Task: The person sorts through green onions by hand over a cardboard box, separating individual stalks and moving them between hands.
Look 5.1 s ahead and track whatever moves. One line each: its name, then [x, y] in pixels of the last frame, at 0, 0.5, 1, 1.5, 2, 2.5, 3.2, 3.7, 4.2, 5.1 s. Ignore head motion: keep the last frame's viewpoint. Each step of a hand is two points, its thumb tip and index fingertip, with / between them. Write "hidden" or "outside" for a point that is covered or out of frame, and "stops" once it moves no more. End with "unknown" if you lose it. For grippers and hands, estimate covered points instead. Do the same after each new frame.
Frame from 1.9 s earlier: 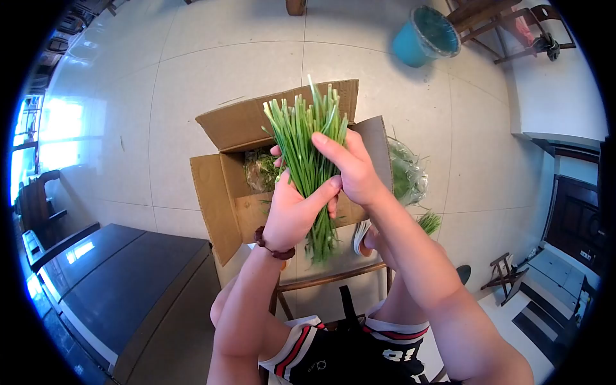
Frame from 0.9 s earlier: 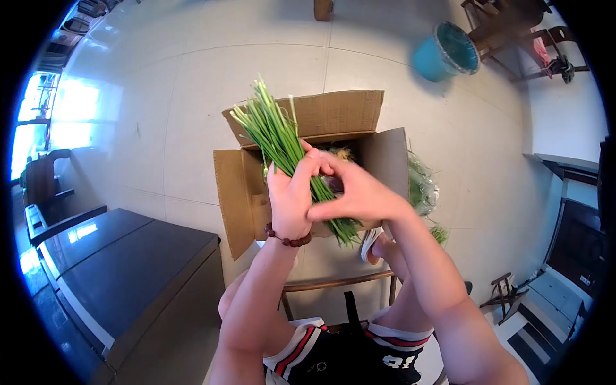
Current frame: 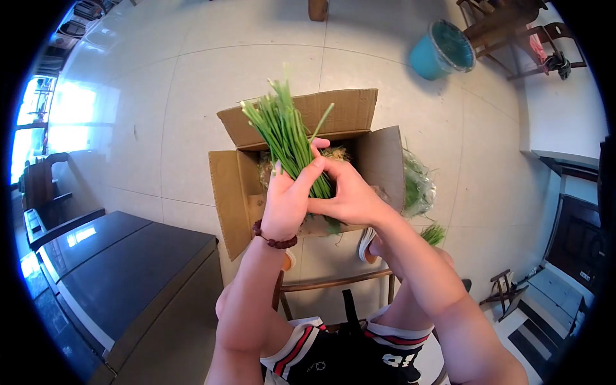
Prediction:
bunch of green onions: [300, 159] [333, 144] [336, 166] hidden hidden [334, 280] [357, 359] outside outside outside
left hand: [316, 160]/[322, 146] [321, 169]/[323, 135] [218, 152]/[264, 139] [189, 175]/[232, 154] [242, 298]/[274, 273] [297, 319]/[311, 293] [380, 373]/[380, 365] outside outside outside
right hand: [303, 206]/[295, 167] [322, 170]/[317, 163] [323, 179]/[326, 183] unknown

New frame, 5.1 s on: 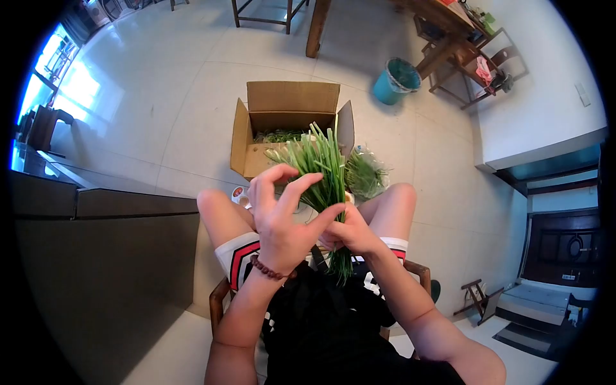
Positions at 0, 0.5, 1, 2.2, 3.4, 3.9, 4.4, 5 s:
bunch of green onions: [329, 197] [334, 181] [318, 119] [307, 95] [305, 92] [304, 96] [302, 96] [323, 86]
left hand: [332, 204]/[312, 177] [318, 161]/[309, 145] [304, 94]/[303, 85] [296, 76]/[290, 71] [292, 82]/[291, 79] [272, 68]/[271, 68] [262, 69]/[264, 66] [277, 75]/[280, 74]
right hand: [316, 222]/[324, 223] [323, 200]/[332, 206] [307, 129]/[315, 136] [299, 103]/[305, 107] [298, 101]/[305, 104] [297, 106]/[308, 109] [296, 107]/[307, 111] [316, 88]/[328, 97]

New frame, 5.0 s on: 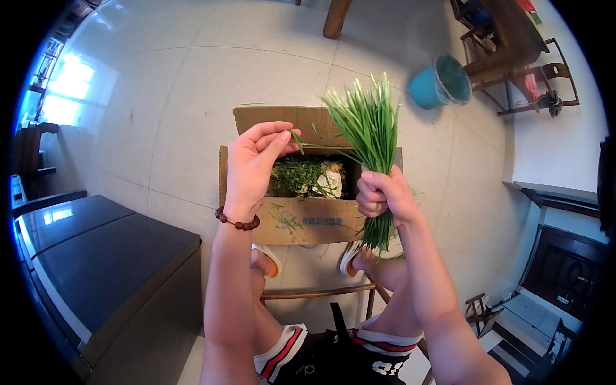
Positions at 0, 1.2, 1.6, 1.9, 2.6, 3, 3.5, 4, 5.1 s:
bunch of green onions: [377, 166] [378, 176] [390, 177] [376, 178] [377, 179] [387, 180] [372, 181] [360, 177] [349, 172]
left hand: [285, 133]/[290, 125] [333, 150]/[332, 144] [332, 146]/[326, 125] [349, 158]/[343, 138] [296, 124]/[298, 120] [303, 136]/[292, 127] [337, 156]/[330, 142] [316, 171]/[312, 151] [291, 136]/[271, 120]
right hand: [365, 173]/[385, 191] [372, 193]/[379, 201] [392, 198]/[396, 210] [376, 201]/[383, 213] [376, 201]/[384, 213] [389, 203]/[393, 216] [369, 203]/[378, 216] [346, 195]/[359, 204] [335, 187]/[337, 192]

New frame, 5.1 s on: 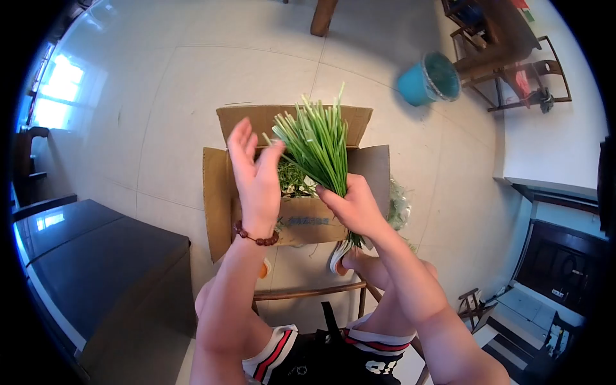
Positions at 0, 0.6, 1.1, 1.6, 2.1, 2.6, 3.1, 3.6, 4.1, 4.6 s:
bunch of green onions: [333, 173] [312, 177] [316, 185] [334, 195] [334, 200] [302, 193] [321, 187] [328, 185] [330, 190] [324, 183]
single green onion stalk: hidden hidden hidden [362, 154] [366, 159] [419, 133] [348, 187] [351, 178] [377, 164] [361, 193]
left hand: [272, 138]/[251, 122] [334, 163]/[329, 163] [333, 170]/[327, 170] [353, 194]/[345, 194] [354, 198]/[349, 195] [321, 176]/[322, 174] [339, 172]/[346, 168] [347, 187]/[346, 176] [353, 197]/[347, 184] [345, 180]/[345, 174]
right hand: [318, 189]/[322, 194] [307, 205]/[314, 193] [353, 166]/[345, 155] [359, 163]/[361, 161] [381, 145]/[377, 147] [476, 142]/[472, 140] [352, 164]/[351, 167] [354, 166]/[353, 162] [417, 134]/[410, 132] [367, 175]/[367, 175]

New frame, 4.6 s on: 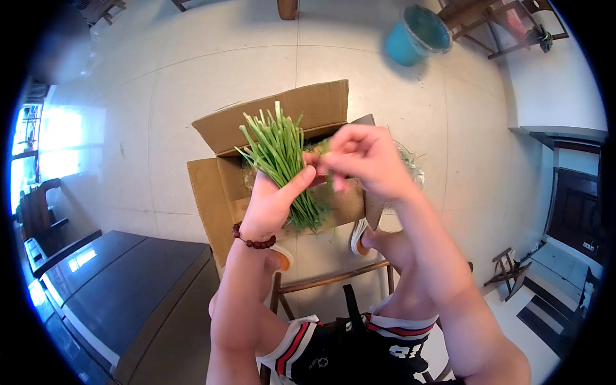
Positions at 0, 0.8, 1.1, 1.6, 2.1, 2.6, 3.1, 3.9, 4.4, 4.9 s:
bunch of green onions: [288, 173] [329, 167] [366, 148] [366, 165] [350, 169] [355, 158] [369, 137] [315, 174] [313, 180] [312, 183]
left hand: [309, 166]/[310, 159] [340, 188]/[333, 159] [343, 192]/[334, 183] [280, 148]/[289, 145] [324, 181]/[325, 169] [302, 169]/[303, 167] [272, 164]/[267, 159] [285, 166]/[268, 147] [288, 171]/[282, 160] [274, 161]/[267, 157]
right hand: [327, 156]/[330, 155] [304, 164]/[301, 160] [374, 103]/[373, 113] [388, 95]/[397, 125] [356, 109]/[351, 114] [374, 99]/[374, 110] [349, 122]/[356, 119] [286, 182]/[284, 169] [291, 182]/[291, 174] [285, 185]/[290, 175]

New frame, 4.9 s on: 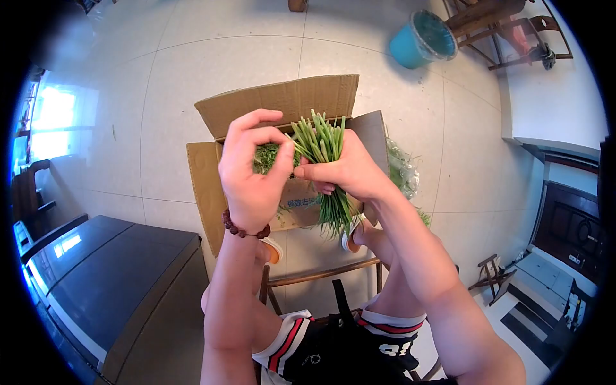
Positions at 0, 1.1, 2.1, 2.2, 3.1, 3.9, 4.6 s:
bunch of green onions: [329, 171] [331, 169] [337, 165] [336, 166] [486, 172] [463, 263] [417, 237]
left hand: [291, 146]/[286, 141] [316, 147]/[307, 138] [326, 163]/[314, 105] [331, 157]/[312, 109] [373, 215]/[365, 216] [461, 242]/[456, 239] [452, 230]/[446, 226]
right hand: [300, 172]/[306, 162] [306, 156]/[307, 144] [314, 171]/[318, 153] [316, 173]/[317, 159] [547, 139]/[535, 157] [483, 251]/[481, 254] [433, 235]/[438, 241]

